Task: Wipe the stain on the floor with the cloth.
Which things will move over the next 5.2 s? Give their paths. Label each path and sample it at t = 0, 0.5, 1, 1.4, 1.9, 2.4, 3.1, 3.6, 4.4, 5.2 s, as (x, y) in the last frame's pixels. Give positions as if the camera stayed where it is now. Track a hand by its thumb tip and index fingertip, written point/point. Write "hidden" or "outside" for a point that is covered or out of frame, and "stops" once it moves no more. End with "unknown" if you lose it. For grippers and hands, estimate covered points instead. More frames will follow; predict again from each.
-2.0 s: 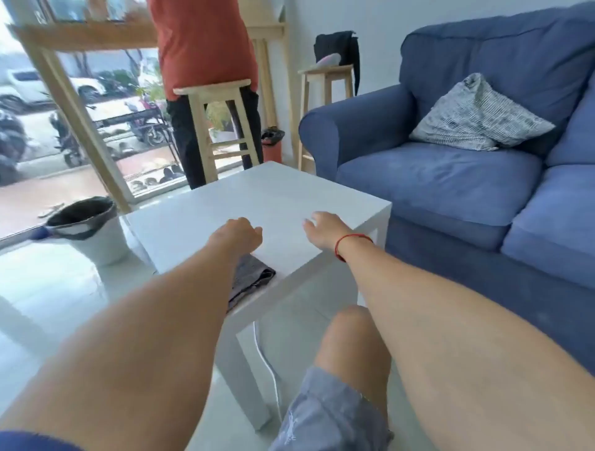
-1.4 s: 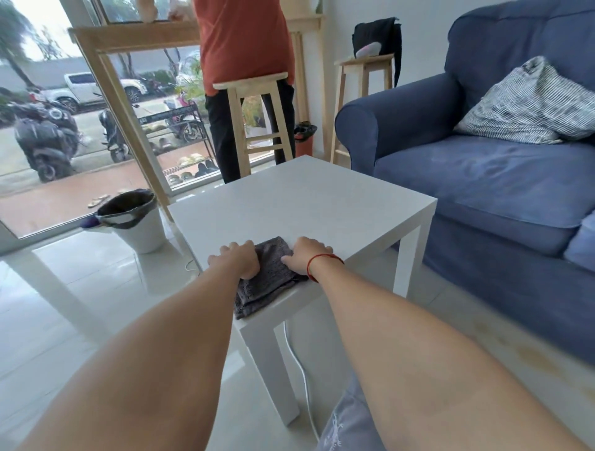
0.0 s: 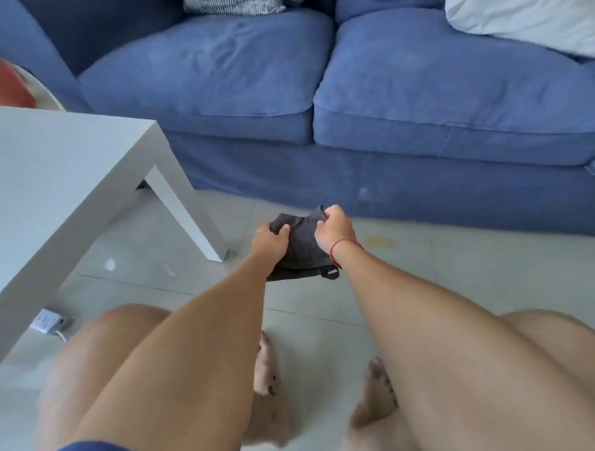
dark gray folded cloth: (302, 245) (306, 273) (313, 275) (305, 254) (323, 263) (299, 243) (301, 242) (318, 248) (325, 262) (331, 253)
left hand: (285, 224)/(277, 229) (289, 258)/(278, 258) (268, 245)/(256, 233) (267, 245)/(257, 233) (267, 245)/(259, 232) (262, 246)/(259, 232) (253, 248)/(246, 235) (254, 248)/(246, 235) (269, 239)/(261, 228) (294, 241)/(287, 229)
right hand: (323, 220)/(323, 217) (323, 251)/(333, 248) (293, 274)/(301, 255) (284, 250)/(293, 236) (307, 259)/(311, 245) (280, 241)/(282, 228) (281, 237)/(285, 225) (303, 249)/(302, 235) (311, 261)/(311, 248) (313, 254)/(314, 238)

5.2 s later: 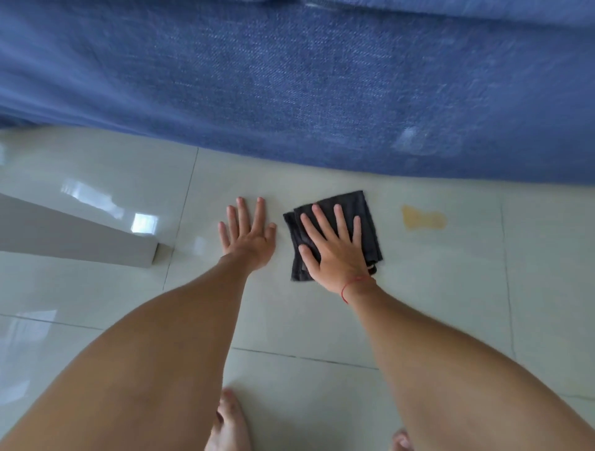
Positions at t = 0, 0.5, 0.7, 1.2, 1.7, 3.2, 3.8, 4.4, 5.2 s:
dark gray folded cloth: (333, 236) (364, 213) (348, 212) (426, 255) (386, 226) (379, 221) (348, 238) (288, 229) (337, 252)
left hand: (270, 222)/(259, 198) (279, 222)/(268, 197) (281, 221)/(270, 196) (324, 223)/(306, 196) (323, 222)/(308, 194) (259, 225)/(240, 201) (229, 228)/(215, 204) (227, 233)/(214, 207) (248, 231)/(229, 208)
right hand: (304, 246)/(305, 215) (336, 209)/(341, 185) (317, 215)/(320, 189) (409, 255)/(414, 229) (358, 222)/(361, 198) (350, 213)/(358, 191) (324, 237)/(338, 209) (257, 235)/(261, 210) (312, 246)/(321, 222)

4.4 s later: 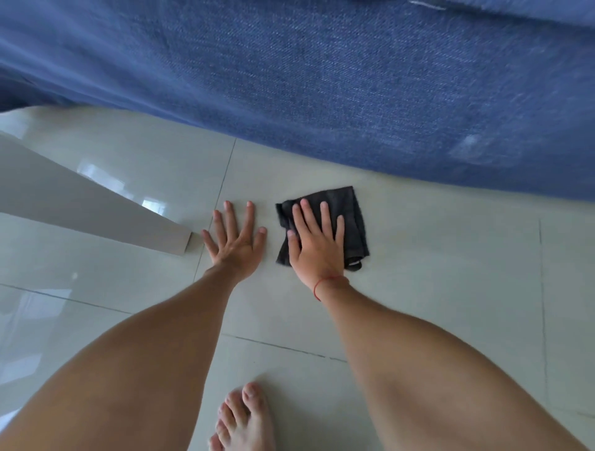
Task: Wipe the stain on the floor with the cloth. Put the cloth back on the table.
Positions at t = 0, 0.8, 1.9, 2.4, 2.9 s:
dark gray folded cloth: (323, 229) (372, 255) (366, 287) (402, 232) hidden
left hand: (261, 228)/(249, 201) (282, 227)/(264, 202) (358, 281)/(331, 267) (381, 188)/(343, 183) unknown
right hand: (292, 233)/(296, 208) (347, 248)/(357, 224) (376, 282)/(396, 278) (459, 196)/(447, 192) unknown

